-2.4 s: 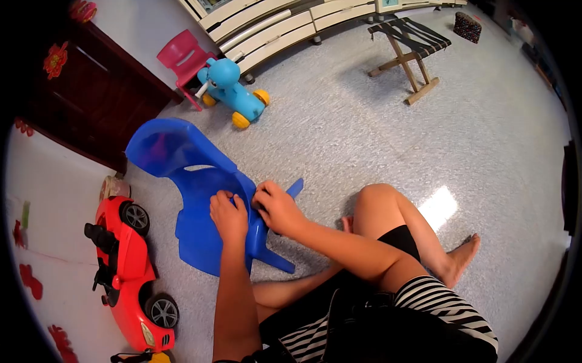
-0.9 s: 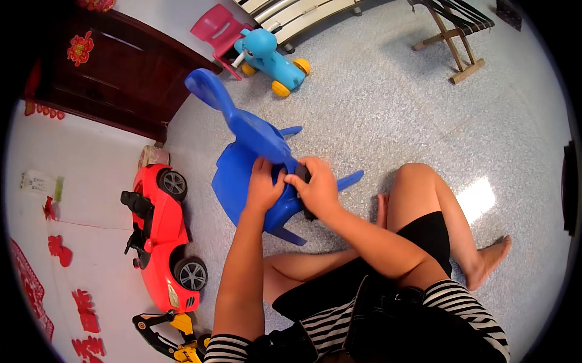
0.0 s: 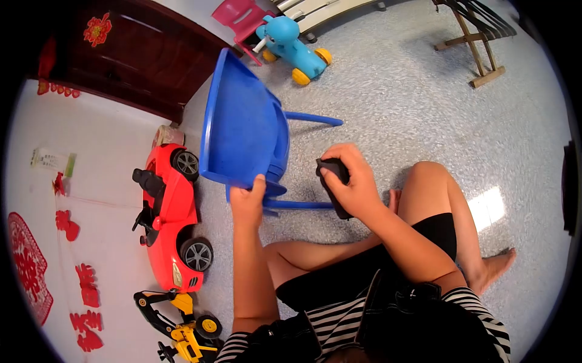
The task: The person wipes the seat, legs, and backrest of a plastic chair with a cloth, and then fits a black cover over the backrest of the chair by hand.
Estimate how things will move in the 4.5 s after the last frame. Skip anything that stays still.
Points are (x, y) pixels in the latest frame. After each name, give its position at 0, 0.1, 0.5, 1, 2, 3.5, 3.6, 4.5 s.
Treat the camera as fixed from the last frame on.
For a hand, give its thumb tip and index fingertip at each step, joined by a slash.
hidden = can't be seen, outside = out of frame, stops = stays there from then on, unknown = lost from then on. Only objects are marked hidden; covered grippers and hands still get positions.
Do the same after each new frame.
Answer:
blue plastic child's chair: (255, 141) (251, 137) (258, 150) (258, 148) (257, 148) (269, 157) (266, 151) (284, 137)
black and blue cloth: (335, 181) (329, 180) (320, 158) (285, 153) (293, 137) (292, 196) (308, 194) (355, 142)
left hand: (262, 175)/(258, 164) (255, 182)/(244, 161) (249, 197)/(239, 182) (266, 191)/(255, 179) (263, 192)/(253, 177) (307, 184)/(305, 173) (305, 191)/(297, 171) (308, 221)/(308, 216)
right hand: (325, 172)/(327, 158) (317, 172)/(320, 157) (305, 145)/(310, 131) (283, 157)/(279, 145) (290, 134)/(287, 126) (271, 196)/(280, 175) (288, 186)/(293, 167) (328, 105)/(353, 85)

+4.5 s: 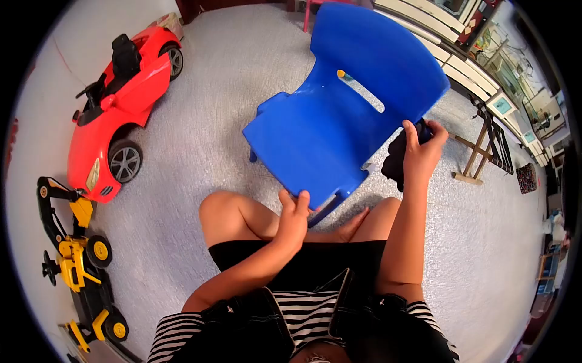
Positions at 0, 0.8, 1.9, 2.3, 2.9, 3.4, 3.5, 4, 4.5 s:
blue plastic child's chair: (346, 109) (344, 121) (347, 118) (342, 117) (341, 117) (350, 116) (349, 116) (344, 117) (336, 115)
black and blue cloth: (398, 156) (355, 177) (335, 157) (355, 169) (352, 166) (332, 156) (333, 158) (372, 175) (370, 176)
left hand: (304, 190)/(299, 186) (262, 124)/(255, 117) (263, 127)/(254, 125) (256, 147)/(273, 152) (254, 148)/(282, 150) (252, 148)/(277, 146) (251, 148)/(274, 144) (253, 147)/(264, 145) (245, 139)/(254, 140)
right hand: (406, 120)/(427, 124) (317, 180)/(308, 172) (294, 157)/(284, 149) (316, 169)/(308, 161) (311, 171)/(302, 162) (287, 160)/(279, 149) (287, 160)/(280, 149) (331, 161)/(327, 153) (333, 174)/(327, 164)

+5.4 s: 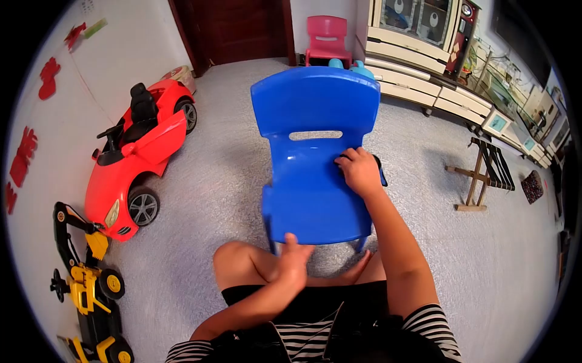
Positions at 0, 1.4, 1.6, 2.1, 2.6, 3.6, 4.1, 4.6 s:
blue plastic child's chair: (316, 162) (267, 163) (268, 166) (270, 165) (276, 156) (278, 152) (278, 153) (279, 156)
black and blue cloth: (376, 169) (318, 170) (343, 209) (320, 180) (285, 194) (279, 192) (282, 194) (285, 199)
left hand: (290, 233)/(297, 228) (240, 169)/(237, 169) (240, 175)/(231, 168) (271, 180)/(260, 185) (269, 201)/(268, 195) stops
right hand: (343, 165)/(339, 162) (287, 178)/(278, 179) (311, 218)/(300, 214) (316, 179)/(313, 169) (272, 192)/(277, 182) (268, 185)/(277, 182) (267, 189)/(276, 183) (271, 192)/(279, 186)

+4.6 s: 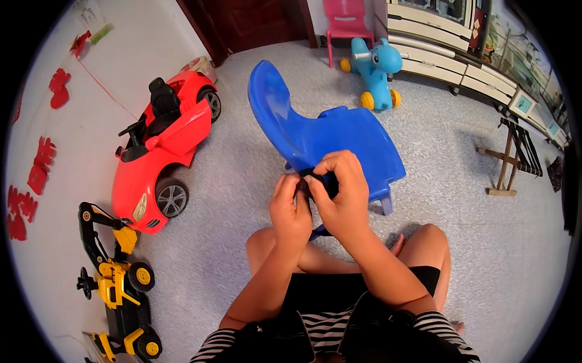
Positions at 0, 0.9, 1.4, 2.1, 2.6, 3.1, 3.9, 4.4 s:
blue plastic child's chair: (314, 138) (313, 137) (316, 140) (318, 135) (310, 139) (290, 146) stops
black and blue cloth: (324, 183) (323, 182) (328, 192) (315, 181) (315, 182) (319, 179) (325, 184) (310, 172)
left hand: (303, 183)/(304, 180) (303, 183)/(306, 181) (303, 191)/(307, 183) (298, 189)/(303, 180) (298, 193)/(301, 177) stops
right hand: (308, 176)/(317, 170) (310, 177)/(321, 170) (317, 188)/(328, 183) (302, 178)/(318, 171) (301, 174)/(317, 172) (302, 168)/(317, 173) (309, 175)/(325, 179) (292, 158)/(311, 154)

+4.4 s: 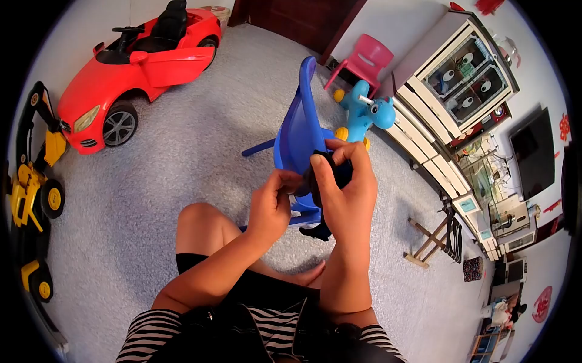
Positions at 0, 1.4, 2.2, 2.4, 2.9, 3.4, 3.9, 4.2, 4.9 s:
blue plastic child's chair: (303, 145) (305, 143) (322, 166) (322, 166) (322, 166) (323, 155) stops
black and blue cloth: (326, 180) (320, 179) (296, 240) (296, 247) (271, 241) (292, 188) (300, 189) (318, 192) (315, 190)
left hand: (281, 190)/(295, 178) (281, 191)/(295, 179) (293, 235)/(291, 216) (281, 213)/(289, 217) (246, 219)/(278, 216) (317, 174)/(299, 148) (310, 168)/(308, 161) (324, 156)/(317, 162) (324, 163)/(315, 158)
right hand: (315, 159)/(336, 165) (317, 153)/(334, 161) (324, 215)/(327, 216) (341, 206)/(340, 207) (341, 184)/(335, 180) (287, 168)/(303, 144) (290, 168)/(304, 148) (290, 166)/(301, 145) (293, 165)/(298, 144)

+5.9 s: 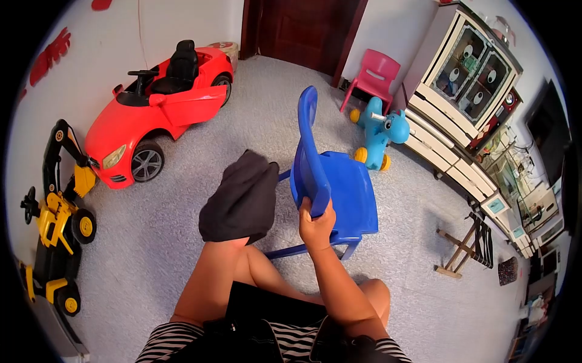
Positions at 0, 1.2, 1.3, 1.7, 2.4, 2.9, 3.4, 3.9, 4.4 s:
blue plastic child's chair: (327, 183) (330, 177) (329, 177) (333, 177) (330, 177) (328, 179) (337, 164) (329, 170) (332, 166)
black and blue cloth: (241, 200) (259, 155) (260, 167) (281, 168) (299, 157) (290, 166) (305, 191) (293, 188) (305, 211)
left hand: (269, 185)/(263, 172) (286, 144)/(291, 130) (275, 132)/(271, 125) (291, 125)/(296, 124) (304, 133)/(290, 123) (287, 122)/(292, 129) (308, 160)/(303, 160) (295, 120)/(303, 130) (305, 146)/(309, 149)
right hand: (306, 203)/(314, 177) (302, 201)/(313, 168) (301, 203)/(311, 170) (300, 199)/(312, 167) (302, 199)/(312, 164) (309, 218)/(316, 185) (325, 190)/(318, 174) (332, 185)/(322, 174) (332, 186)/(322, 176)

